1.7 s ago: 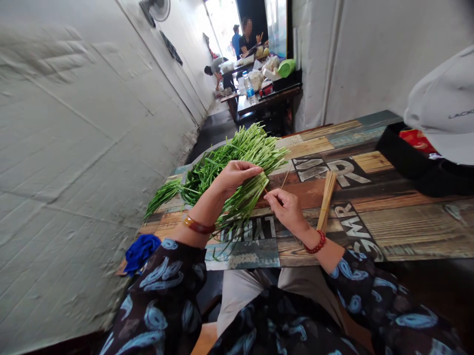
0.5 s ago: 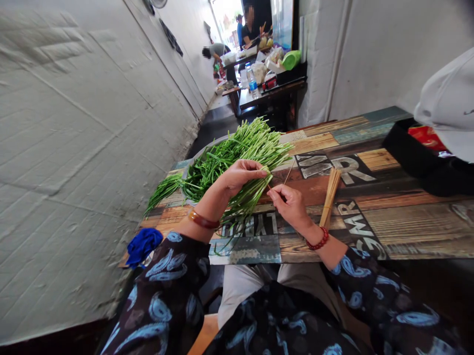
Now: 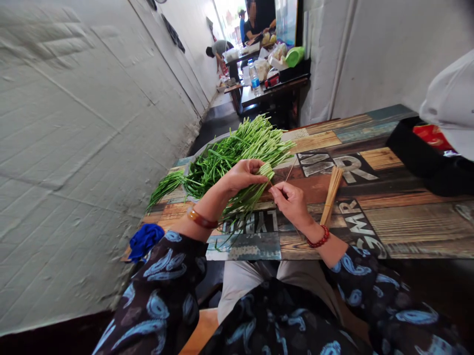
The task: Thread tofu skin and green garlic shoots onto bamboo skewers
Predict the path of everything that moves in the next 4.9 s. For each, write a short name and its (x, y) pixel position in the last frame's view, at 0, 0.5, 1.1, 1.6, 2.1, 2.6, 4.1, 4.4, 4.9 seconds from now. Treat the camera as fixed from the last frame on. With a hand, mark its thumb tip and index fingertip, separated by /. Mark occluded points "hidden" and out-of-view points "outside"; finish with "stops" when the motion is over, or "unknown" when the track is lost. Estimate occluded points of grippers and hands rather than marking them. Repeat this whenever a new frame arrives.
left hand: (271, 181)/(270, 172) (267, 191)/(268, 172) (264, 187)/(266, 171) (262, 182)/(267, 167) (263, 181)/(266, 167) (263, 180)/(265, 167) (262, 176)/(264, 165) stops

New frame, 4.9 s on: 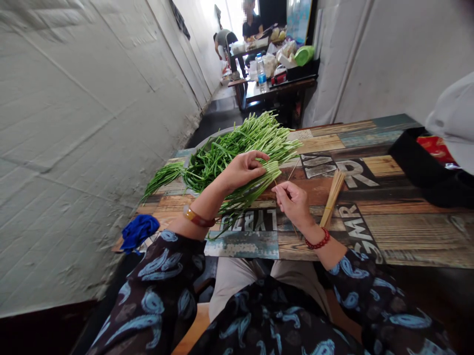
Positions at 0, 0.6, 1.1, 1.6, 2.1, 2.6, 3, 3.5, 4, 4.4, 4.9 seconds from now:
bunch of green garlic shoots: (251, 189) (252, 189) (251, 193) (253, 195) (250, 195) (240, 200) (229, 164) (109, 74) (183, 160) (232, 197) (247, 194)
thin bamboo skewer: (277, 186) (277, 186) (277, 187) (284, 204) (277, 210) (285, 215) (269, 226) (158, 97) (241, 197) (269, 219) (281, 190)
left hand: (268, 172)/(270, 162) (273, 168)/(269, 176) (279, 178)/(271, 179) (281, 190)/(267, 186) (272, 183)/(266, 184) (244, 199)/(241, 190) (204, 161)/(210, 151) (183, 211)/(203, 162) (162, 190)/(169, 178) (202, 196)/(196, 171) (271, 172)/(269, 179)
right hand: (276, 187)/(273, 193) (276, 186)/(272, 193) (277, 187)/(273, 195) (277, 183)/(277, 183) (283, 179)/(279, 184) (270, 178)/(274, 179) (269, 152)/(275, 160) unknown

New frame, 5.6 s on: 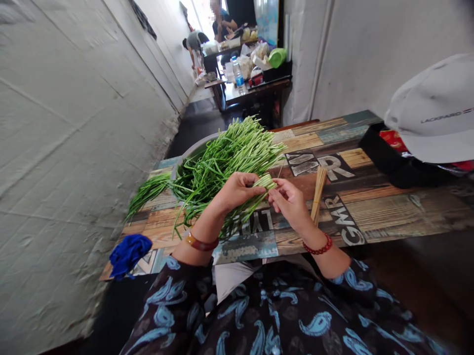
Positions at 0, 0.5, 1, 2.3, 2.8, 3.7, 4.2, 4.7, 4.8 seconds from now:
bunch of green garlic shoots: (244, 205) (248, 213) (248, 217) (248, 196) (253, 185) stops
thin bamboo skewer: (274, 192) (277, 208) (274, 208) (277, 194) (278, 182) stops
single green garlic shoot: hidden hidden hidden hidden (252, 157) (262, 158) stops
left hand: (270, 190)/(259, 194) (268, 199)/(264, 199) (266, 198)/(261, 202) (251, 164)/(253, 164) (260, 159)/(260, 160) (266, 159)/(264, 162) stops
right hand: (268, 189)/(266, 186) (266, 191)/(270, 189) (261, 194)/(269, 192) (274, 189)/(273, 195) (275, 177)/(272, 182) stops

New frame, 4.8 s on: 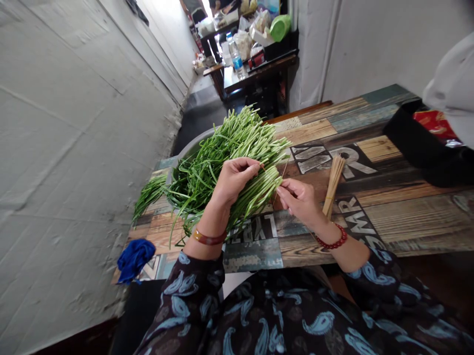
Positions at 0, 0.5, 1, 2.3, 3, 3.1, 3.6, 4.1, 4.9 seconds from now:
bunch of green garlic shoots: (253, 195) (254, 195) (252, 200) (252, 203) (246, 204) (246, 204) (252, 201) stops
single green garlic shoot: hidden hidden hidden hidden (235, 152) (247, 167) (260, 172) stops
left hand: (262, 167)/(262, 170) (265, 170)/(263, 173) (267, 178)/(261, 185) (264, 162)/(264, 165) (238, 152)/(235, 156) (251, 165)/(249, 169) (263, 172)/(261, 176) (264, 174)/(261, 178) (264, 176)/(261, 181)
right hand: (276, 188)/(274, 193) (276, 188)/(272, 192) (274, 192)/(271, 196) (279, 203)/(276, 206) (278, 202)/(277, 206) (278, 202)/(277, 206) (277, 199)/(276, 203) stops

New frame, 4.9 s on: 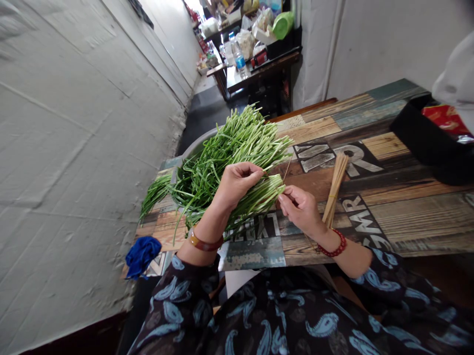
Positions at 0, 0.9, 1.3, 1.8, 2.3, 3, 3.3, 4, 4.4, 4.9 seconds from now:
single green garlic shoot: hidden hidden hidden hidden hidden (251, 172) (263, 171) stops
left hand: (266, 174)/(263, 179) (267, 177)/(265, 182) (269, 182)/(264, 187) (271, 177)/(265, 184) (243, 160)/(245, 166) (257, 169)/(253, 175) (268, 172)/(265, 176) (262, 174)/(260, 177) stops
right hand: (278, 195)/(278, 201) (279, 195)/(278, 201) (278, 195)/(278, 202) (276, 197)/(276, 204) (279, 199)/(283, 211) (277, 201)/(277, 211) (277, 198)/(276, 207) stops

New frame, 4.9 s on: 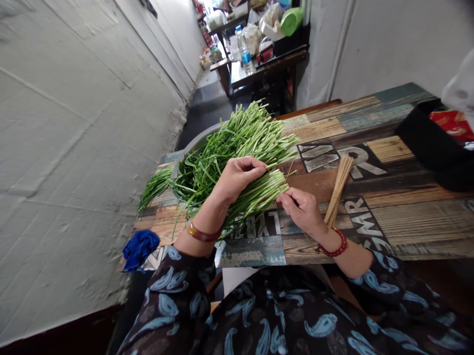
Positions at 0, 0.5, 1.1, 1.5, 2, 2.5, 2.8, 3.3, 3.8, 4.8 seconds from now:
left hand: (269, 170)/(266, 173) (270, 171)/(266, 174) (272, 176)/(265, 179) (273, 178)/(269, 179) (273, 177)/(271, 183) (260, 161)/(258, 163) (268, 164)/(266, 166) (264, 166)/(261, 165) (268, 169)/(267, 172) (267, 170)/(265, 174)

